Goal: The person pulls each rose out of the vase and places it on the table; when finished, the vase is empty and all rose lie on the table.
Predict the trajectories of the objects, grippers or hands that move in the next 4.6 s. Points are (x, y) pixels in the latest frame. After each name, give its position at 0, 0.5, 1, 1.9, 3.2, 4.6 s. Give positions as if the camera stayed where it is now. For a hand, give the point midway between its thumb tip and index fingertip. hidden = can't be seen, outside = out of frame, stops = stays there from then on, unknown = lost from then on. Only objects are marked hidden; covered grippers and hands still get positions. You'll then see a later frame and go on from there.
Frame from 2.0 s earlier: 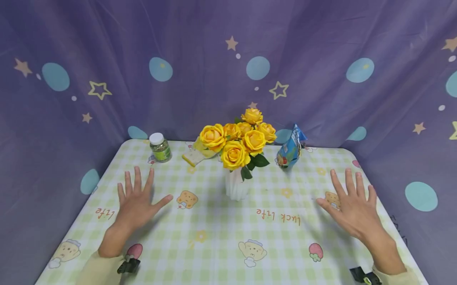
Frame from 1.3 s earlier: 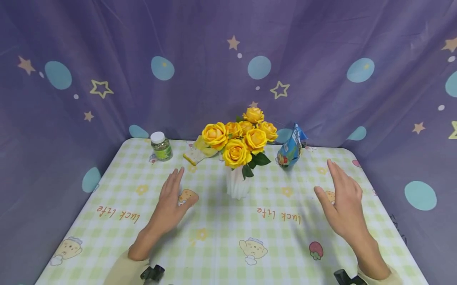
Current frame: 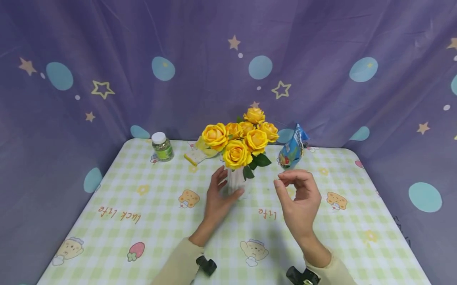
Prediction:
yellow rose: (256, 141) (256, 141) (256, 141) (256, 141) (263, 142) (278, 134)
right hand: (276, 177) (257, 170) (258, 164) (252, 158) (252, 151) (264, 140)

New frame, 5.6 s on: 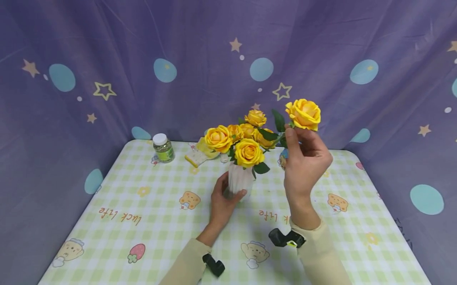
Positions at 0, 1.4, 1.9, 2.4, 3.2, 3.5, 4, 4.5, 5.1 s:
yellow rose: (303, 116) (385, 94) (349, 109) (309, 127) (282, 146) (277, 151) (270, 158) (261, 171) (261, 175)
right hand: (284, 128) (347, 110) (328, 125) (299, 143) (275, 159) (270, 163) (262, 171) (257, 178) (254, 184)

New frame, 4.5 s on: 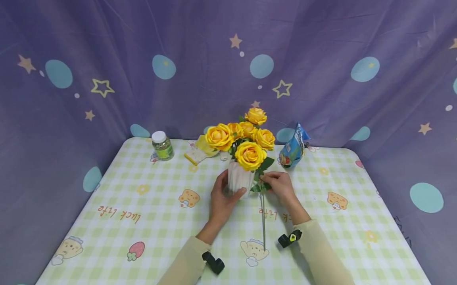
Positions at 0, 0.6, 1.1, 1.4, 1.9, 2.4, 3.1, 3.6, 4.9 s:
right hand: (257, 176) (254, 182) (257, 183) (259, 183) (266, 171) (279, 161) (268, 173) (258, 169) (252, 164)

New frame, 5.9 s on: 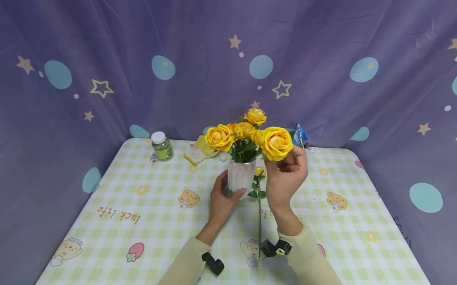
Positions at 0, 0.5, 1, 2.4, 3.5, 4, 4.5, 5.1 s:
yellow rose: (275, 143) (299, 133) (328, 124) (400, 115) (316, 132) (295, 149) (283, 162) (274, 169)
right hand: (268, 146) (285, 141) (307, 129) (354, 122) (302, 147) (285, 162) (275, 173) (269, 179)

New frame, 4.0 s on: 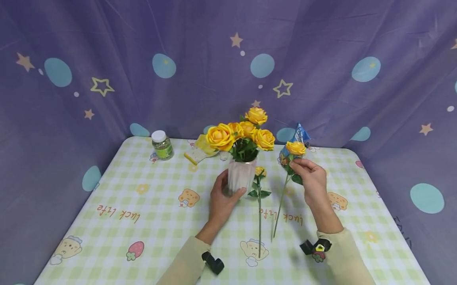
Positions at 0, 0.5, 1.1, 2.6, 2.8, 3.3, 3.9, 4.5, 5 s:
yellow rose: (296, 149) (284, 162) (274, 169) stops
right hand: (286, 161) (276, 172) (269, 178) (274, 178) (275, 175) (275, 171) (265, 165) (256, 157) (249, 153)

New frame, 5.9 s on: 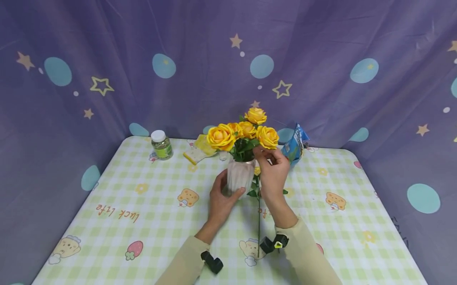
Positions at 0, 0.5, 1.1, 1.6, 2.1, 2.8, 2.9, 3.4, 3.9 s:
yellow rose: (267, 138) (283, 130) (305, 123) (324, 118) (349, 116) (378, 117) (381, 117) (383, 113) (347, 121)
right hand: (250, 149) (262, 142) (279, 136) (294, 130) (314, 126) (337, 126) (340, 126) (346, 128) (323, 137)

